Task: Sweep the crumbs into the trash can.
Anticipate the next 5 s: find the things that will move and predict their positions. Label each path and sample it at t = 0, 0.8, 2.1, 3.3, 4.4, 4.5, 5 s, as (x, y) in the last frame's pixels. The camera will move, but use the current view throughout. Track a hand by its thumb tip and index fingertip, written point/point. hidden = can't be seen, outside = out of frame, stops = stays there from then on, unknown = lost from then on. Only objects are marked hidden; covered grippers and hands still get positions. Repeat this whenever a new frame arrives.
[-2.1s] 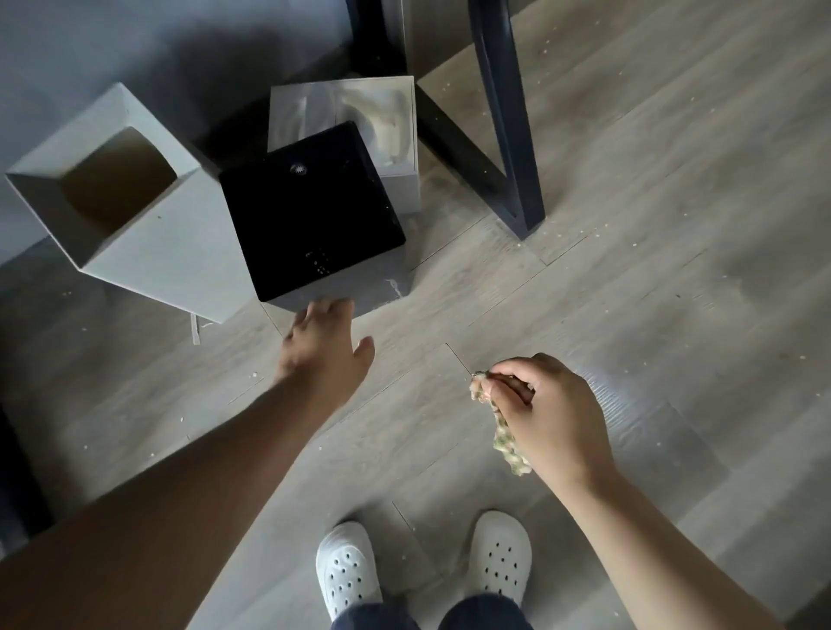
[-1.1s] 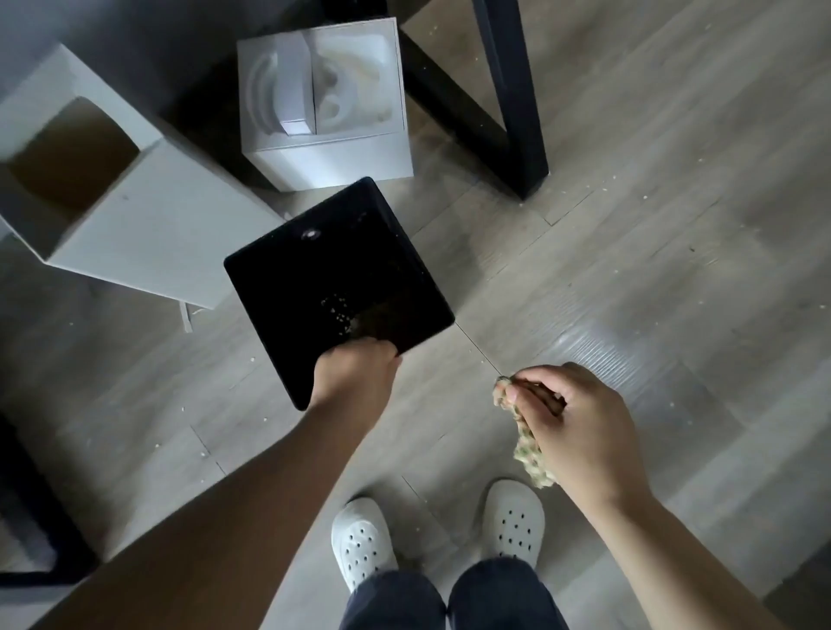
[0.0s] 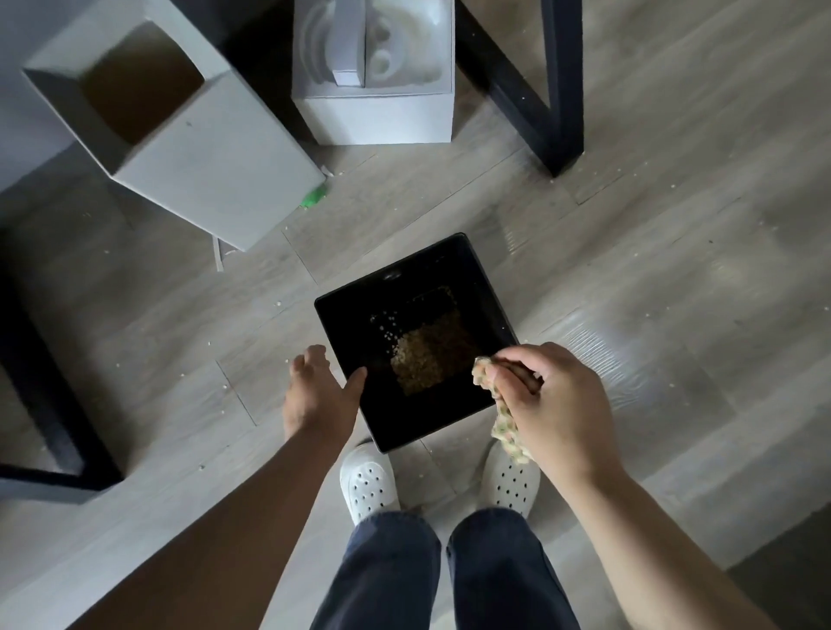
black square trash can: (415, 340) (416, 368) hidden hidden hidden hidden hidden
checkered cloth: (504, 408) (510, 436) hidden hidden hidden hidden hidden
left hand: (360, 366)/(327, 351) (333, 403)/(340, 379) unknown
right hand: (493, 363)/(490, 363) (496, 386)/(496, 376) unknown

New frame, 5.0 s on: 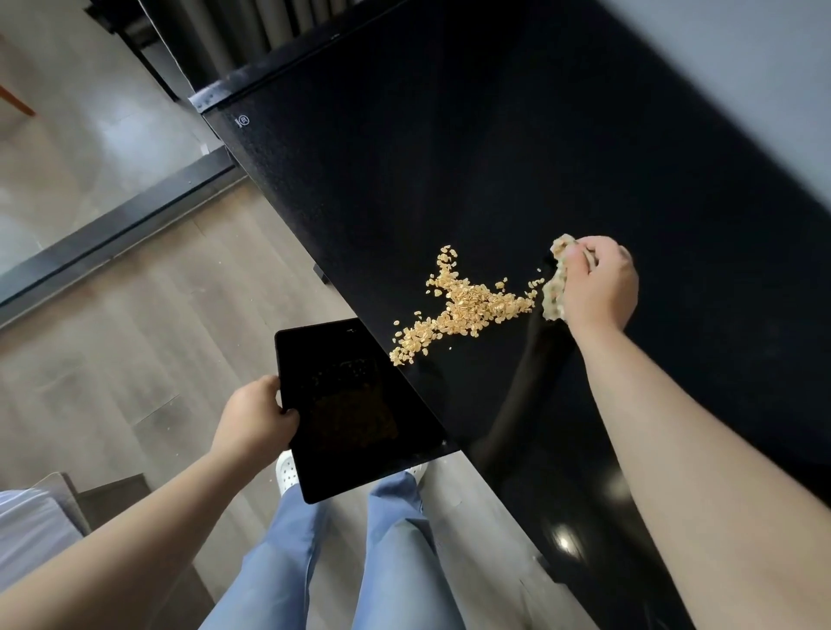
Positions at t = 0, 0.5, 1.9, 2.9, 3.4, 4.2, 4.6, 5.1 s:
black square trash can: (361, 409) (346, 410) (320, 399) (326, 405) (349, 404) (324, 417) (329, 406) (300, 382)
checkered cloth: (557, 279) (404, 349) (355, 372) (373, 385) (532, 256) (429, 490) (403, 409) (338, 337)
pile of yellow crumbs: (465, 308) (388, 355) hidden hidden hidden hidden hidden hidden
left hand: (281, 414)/(294, 399) (275, 416)/(286, 403) (248, 406)/(263, 394) (260, 401)/(276, 389) (272, 402)/(289, 385) (254, 403)/(272, 393) (269, 394)/(285, 386) (246, 374)/(262, 366)
right hand: (580, 247)/(579, 250) (408, 338)/(408, 336) (361, 349)/(358, 347) (380, 358)/(376, 356) (556, 226)/(549, 230) (465, 491)/(474, 480) (432, 411)/(443, 401) (358, 330)/(367, 316)

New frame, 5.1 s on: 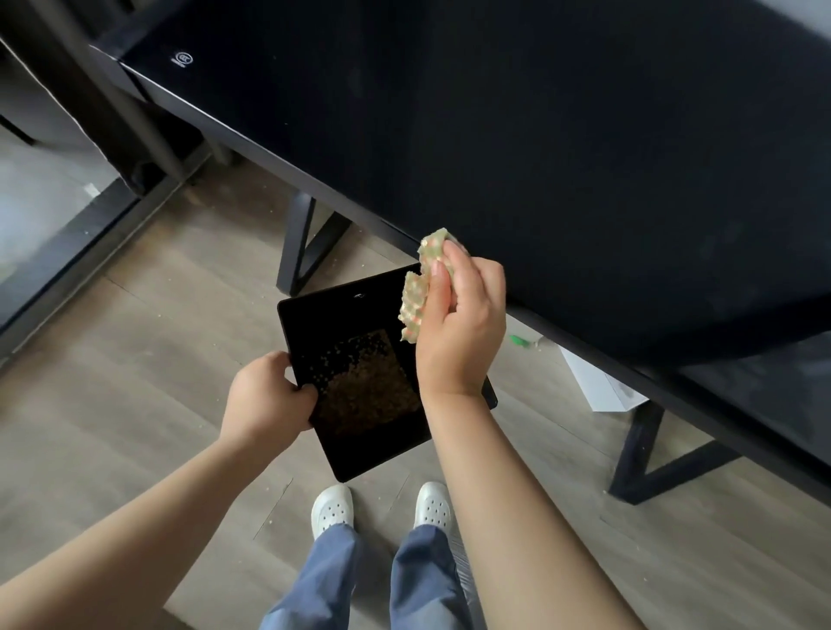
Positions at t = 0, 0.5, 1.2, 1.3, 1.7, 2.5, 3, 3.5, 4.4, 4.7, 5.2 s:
black square trash can: (373, 372) (343, 376) (443, 453) (462, 468) (529, 521) (577, 438) (661, 528) (661, 528) hidden hidden hidden
checkered cloth: (421, 286) (392, 380) (520, 543) (534, 569) outside (573, 593) outside hidden hidden hidden outside
left hand: (296, 390)/(311, 373) (268, 401)/(286, 382) (372, 454)/(381, 442) (394, 465)/(400, 453) (476, 503)/(479, 489) (542, 430)/(533, 411) (597, 573)/(597, 542) outside unknown
right hand: (447, 265)/(449, 247) (409, 346)/(404, 331) (540, 515)/(543, 502) (555, 543)/(557, 532) (593, 610)/(591, 597) (588, 578)/(590, 570) outside unknown

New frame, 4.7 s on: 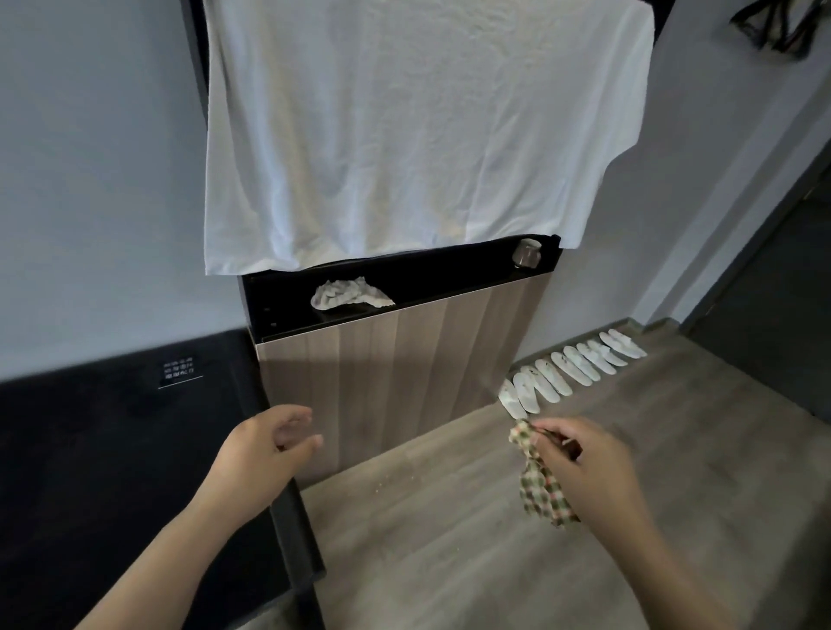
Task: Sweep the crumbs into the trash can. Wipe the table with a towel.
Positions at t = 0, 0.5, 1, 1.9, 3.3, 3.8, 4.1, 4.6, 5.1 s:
checkered cloth: (541, 479) (456, 356) (380, 339) (296, 321) (292, 309) stops
gray fluffy towel: (349, 295) (349, 295) (349, 295) (349, 295) (349, 295) (331, 313) (333, 335) (270, 369) (216, 368)
left hand: (320, 439)/(316, 409) (308, 379)/(298, 367) (287, 385)/(266, 377) (276, 372)/(258, 368) (300, 360)/(289, 359) (295, 383)/(279, 383) (279, 412)/(263, 415) (212, 465)/(181, 472) (182, 420)/(133, 428)
right hand: (529, 437)/(526, 432) (446, 335)/(442, 332) (366, 322)/(361, 322) (294, 315)/(289, 303) (358, 318)/(353, 307) (333, 318)/(334, 314) (326, 336)/(322, 336) (262, 368)/(261, 365) (212, 407)/(210, 372)

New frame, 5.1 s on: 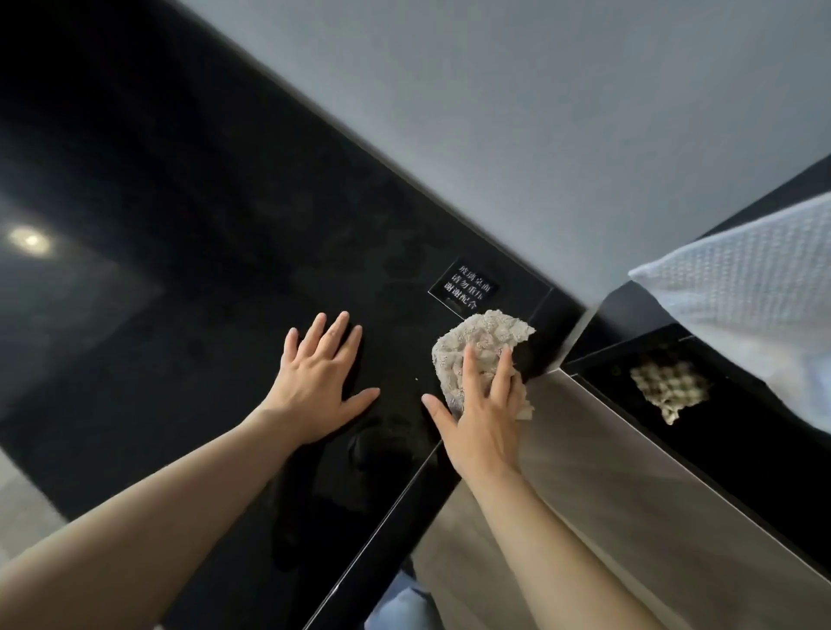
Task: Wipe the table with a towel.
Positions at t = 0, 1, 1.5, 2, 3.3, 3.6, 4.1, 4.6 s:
gray fluffy towel: (480, 355) (485, 266) (450, 281) (384, 386) (467, 314) (450, 323) (434, 332) (436, 326)
left hand: (380, 387)/(356, 322) (384, 341)/(368, 289) stops
right hand: (426, 394)/(473, 343) (496, 305)/(510, 308) (487, 314)/(498, 310) (408, 420)/(410, 426) (490, 343)/(504, 331) (495, 350)/(503, 350) (457, 379)/(469, 359) (470, 340)/(481, 353)

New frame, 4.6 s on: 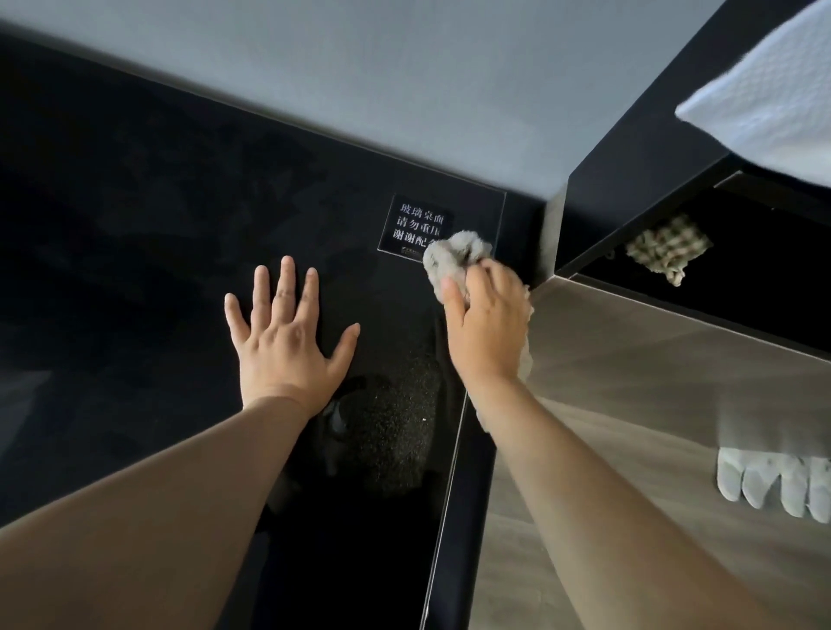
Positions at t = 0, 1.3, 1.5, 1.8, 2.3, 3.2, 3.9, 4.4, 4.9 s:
gray fluffy towel: (460, 271) (485, 327) (420, 444) (443, 523) (397, 451) outside outside outside outside
left hand: (353, 321)/(305, 270) (288, 465)/(273, 401) (289, 466)/(273, 400) (273, 491)/(262, 428) (237, 602)/(218, 528) (233, 607)/(214, 529) (236, 595)/(212, 528) (223, 604)/(213, 525) (198, 612)/(198, 520)
right hand: (450, 279)/(465, 289) (461, 352)/(476, 325) (418, 479)/(419, 446) (452, 523)/(443, 496) (385, 474)/(391, 433) outside outside outside outside

